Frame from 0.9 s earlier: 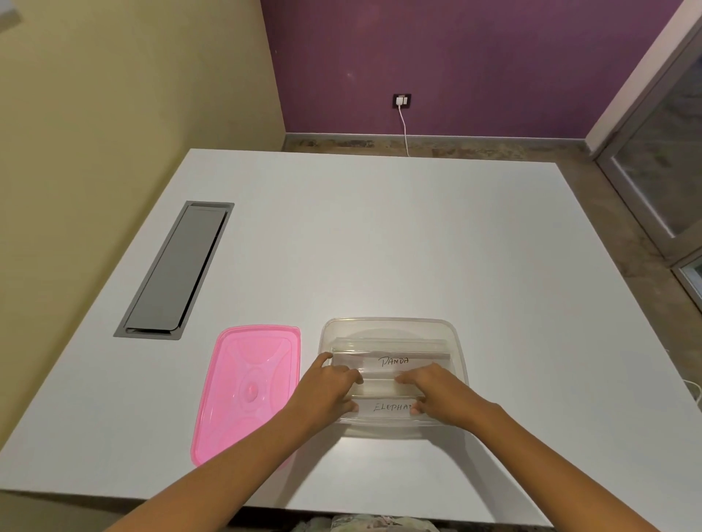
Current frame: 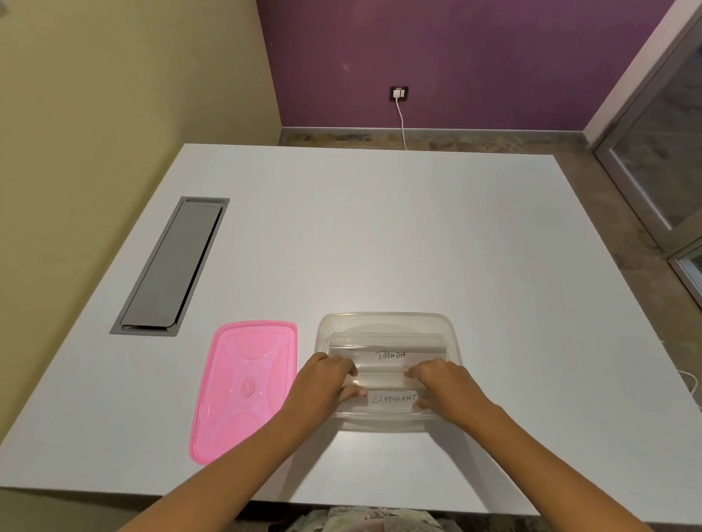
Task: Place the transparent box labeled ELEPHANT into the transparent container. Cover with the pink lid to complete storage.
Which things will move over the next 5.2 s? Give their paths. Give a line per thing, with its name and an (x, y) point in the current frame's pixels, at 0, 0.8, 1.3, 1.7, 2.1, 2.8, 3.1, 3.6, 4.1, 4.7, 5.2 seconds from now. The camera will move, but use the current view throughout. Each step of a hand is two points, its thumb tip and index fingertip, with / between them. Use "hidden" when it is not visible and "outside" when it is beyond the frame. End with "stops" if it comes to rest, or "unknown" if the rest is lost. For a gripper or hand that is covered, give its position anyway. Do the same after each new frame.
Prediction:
pink plastic lid: (248, 387) (248, 388) (244, 377) (242, 322) (329, 314) (389, 366) (387, 363) stops
left hand: (365, 383)/(354, 367) (282, 452)/(268, 455) (278, 443)/(275, 443) (238, 354)/(234, 357) (238, 269)/(248, 290) (329, 310)/(329, 323) (328, 310)/(328, 317) (334, 308)/(333, 298) (336, 321)/(324, 298) (336, 316)/(331, 303) (332, 305)/(330, 298)
right hand: (417, 401)/(410, 376) (401, 388)/(391, 378) (406, 385)/(396, 374) (411, 368)/(398, 347) (423, 319)/(418, 302) (469, 355)/(465, 354) (462, 352)/(460, 349) (464, 354)/(460, 358) (463, 346)/(458, 352) (443, 299)/(437, 315) (447, 311)/(439, 321)

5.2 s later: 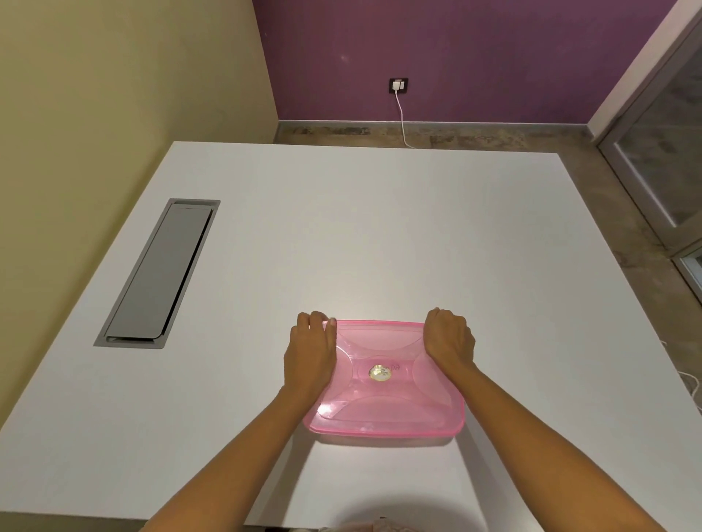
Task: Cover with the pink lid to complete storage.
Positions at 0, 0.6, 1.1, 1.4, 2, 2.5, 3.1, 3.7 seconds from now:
left hand: (324, 320)/(322, 311) (318, 354)/(321, 337) (308, 353)/(307, 373) (290, 361)/(304, 372) (285, 360)/(302, 380) (300, 358)/(304, 404) (294, 367)/(299, 384) (311, 314)/(313, 336)
right hand: (445, 324)/(437, 335) (446, 327)/(439, 335) (447, 328)/(439, 333) (447, 318)/(439, 334) (458, 355)/(459, 375) (475, 367)/(461, 385) (469, 365)/(467, 379) (454, 311)/(449, 331)

